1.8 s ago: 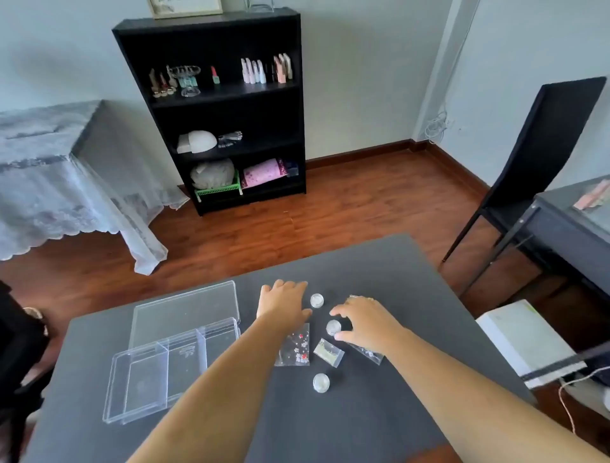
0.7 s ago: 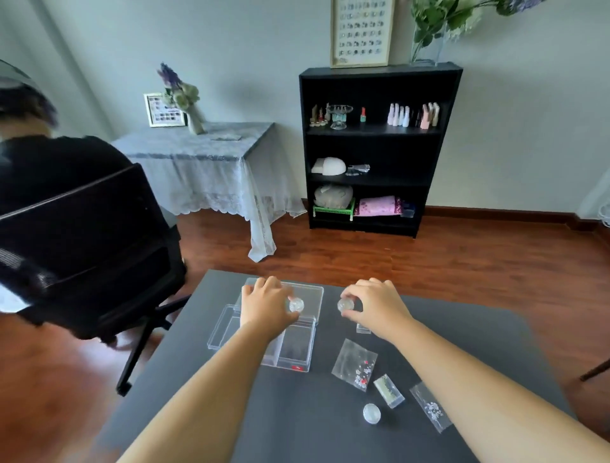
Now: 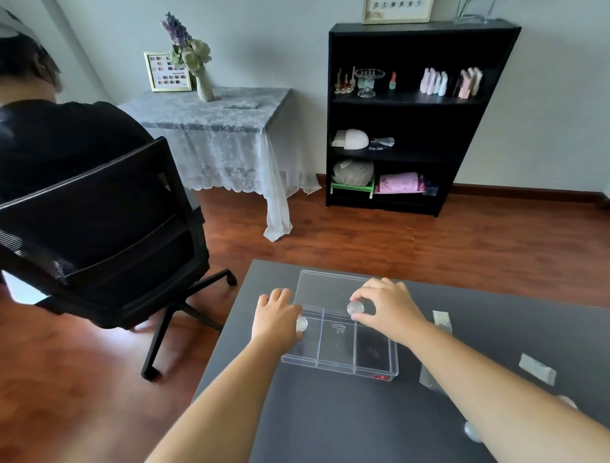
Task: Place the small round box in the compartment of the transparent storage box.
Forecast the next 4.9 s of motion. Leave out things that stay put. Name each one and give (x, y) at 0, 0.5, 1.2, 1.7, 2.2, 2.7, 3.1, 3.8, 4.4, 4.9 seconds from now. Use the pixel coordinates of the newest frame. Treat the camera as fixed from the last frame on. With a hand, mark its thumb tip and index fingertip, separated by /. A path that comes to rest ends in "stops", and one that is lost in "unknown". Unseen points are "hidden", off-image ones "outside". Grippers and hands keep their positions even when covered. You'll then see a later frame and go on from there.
small round clear box: (356, 308) (313, 316) (309, 331) stops
small round clear box: (472, 432) (472, 432) (472, 432) (472, 432) (472, 432) (470, 411) (368, 334) (292, 338) (293, 348) (293, 348)
small round clear box: (567, 403) (567, 403) (567, 403) (570, 405) (572, 408) (568, 389) (464, 336) (364, 323) (309, 330) (308, 353)
left hand: (302, 326)/(299, 312) (301, 353)/(290, 297) (302, 354)/(294, 292) (427, 344)/(430, 302) (495, 456)/(491, 413) (483, 427)/(482, 408) (378, 344)/(379, 329) (293, 337)/(300, 321) (292, 361)/(287, 297) (290, 358)/(288, 297)
right hand: (349, 311)/(350, 298) (304, 319)/(307, 305) (306, 320)/(309, 305) (480, 331)/(480, 326) (571, 405)/(554, 391) (568, 394)/(552, 378) (463, 342)/(453, 330) (359, 328)/(354, 317) (300, 333)/(298, 320) (300, 336)/(300, 322)

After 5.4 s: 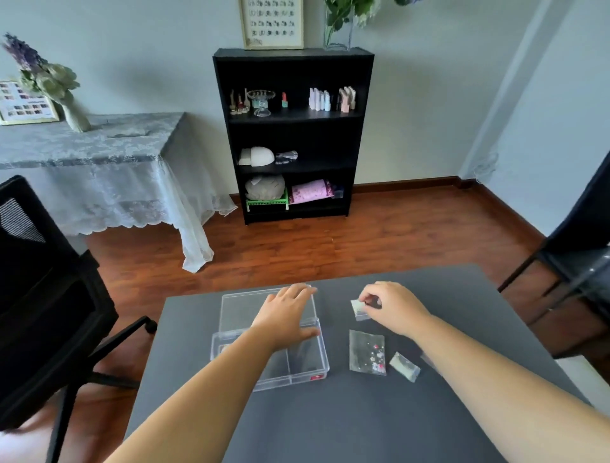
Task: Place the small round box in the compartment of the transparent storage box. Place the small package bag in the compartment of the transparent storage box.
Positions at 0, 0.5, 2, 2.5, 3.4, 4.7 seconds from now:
clear bag of colorful beads: (367, 352) (372, 354) (277, 345) (276, 354) stops
clear bag of silver beads: (445, 363) (446, 364) (355, 316) (338, 320) (294, 309) hidden
left hand: (320, 328)/(316, 284) (376, 360)/(373, 320) (273, 331)/(274, 333) (279, 344)/(276, 320) (258, 343)/(254, 331) (347, 322)/(338, 277)
right hand: (364, 306)/(361, 304) (451, 360)/(428, 340) (358, 310)/(362, 314) (342, 314)/(344, 319) (299, 303)/(301, 310) (395, 301)/(387, 292)

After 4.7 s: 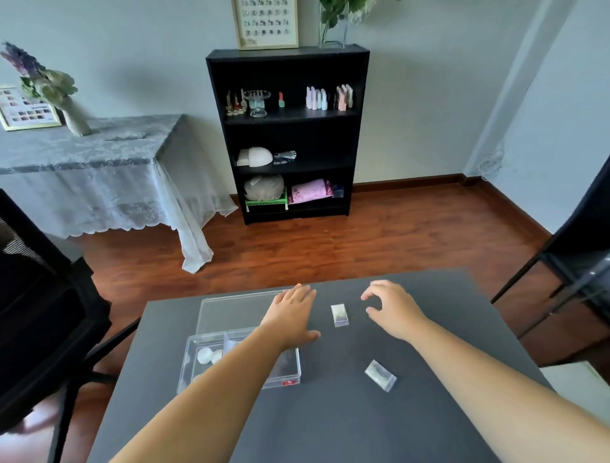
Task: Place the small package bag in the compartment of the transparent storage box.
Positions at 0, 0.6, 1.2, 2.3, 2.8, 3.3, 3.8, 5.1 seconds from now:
small clear packet: (339, 315) (343, 315) (332, 311) (281, 356) stops
small clear packet: hidden (413, 329) (397, 315) (304, 327) (284, 364) stops
small packet with yellowish contents: (380, 375) (380, 375) (380, 375) (380, 375) (380, 375) (380, 375) (381, 378) (274, 353)
left hand: (320, 328)/(313, 283) (346, 319)/(341, 302) (338, 306)/(333, 306) (265, 367)/(248, 315) (257, 382)/(238, 321) (300, 380)/(291, 314) (302, 382)/(294, 314) (241, 386)/(225, 320)
right hand: (369, 307)/(362, 298) (418, 334)/(401, 320) (393, 314)/(399, 318) (302, 319)/(306, 324) (276, 345)/(278, 343) (364, 356)/(353, 346) (392, 378)/(378, 368) (268, 339)/(274, 334)

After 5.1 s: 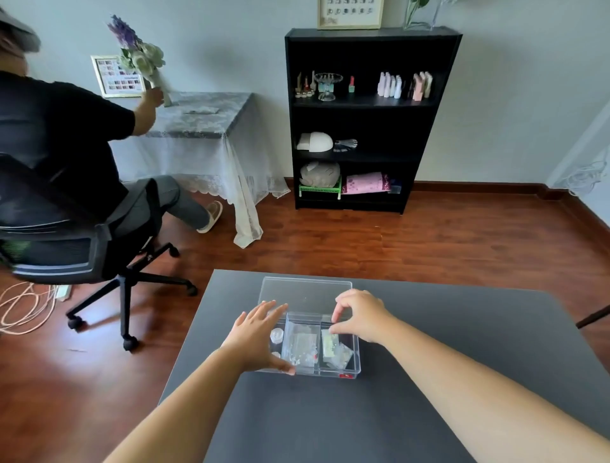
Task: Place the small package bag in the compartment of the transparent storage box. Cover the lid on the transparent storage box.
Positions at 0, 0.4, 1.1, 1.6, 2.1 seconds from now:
transparent storage box lid: (305, 295) (307, 296) (307, 286) (305, 332) (303, 339)
left hand: (297, 369)/(285, 300) (275, 285)/(258, 279) (266, 278)/(256, 275) (260, 318)/(250, 320) (253, 325)/(246, 324)
right hand: (328, 328)/(334, 324) (345, 288)/(348, 285) (351, 281)/(356, 285) (360, 323)/(363, 331) (356, 329)/(359, 336)

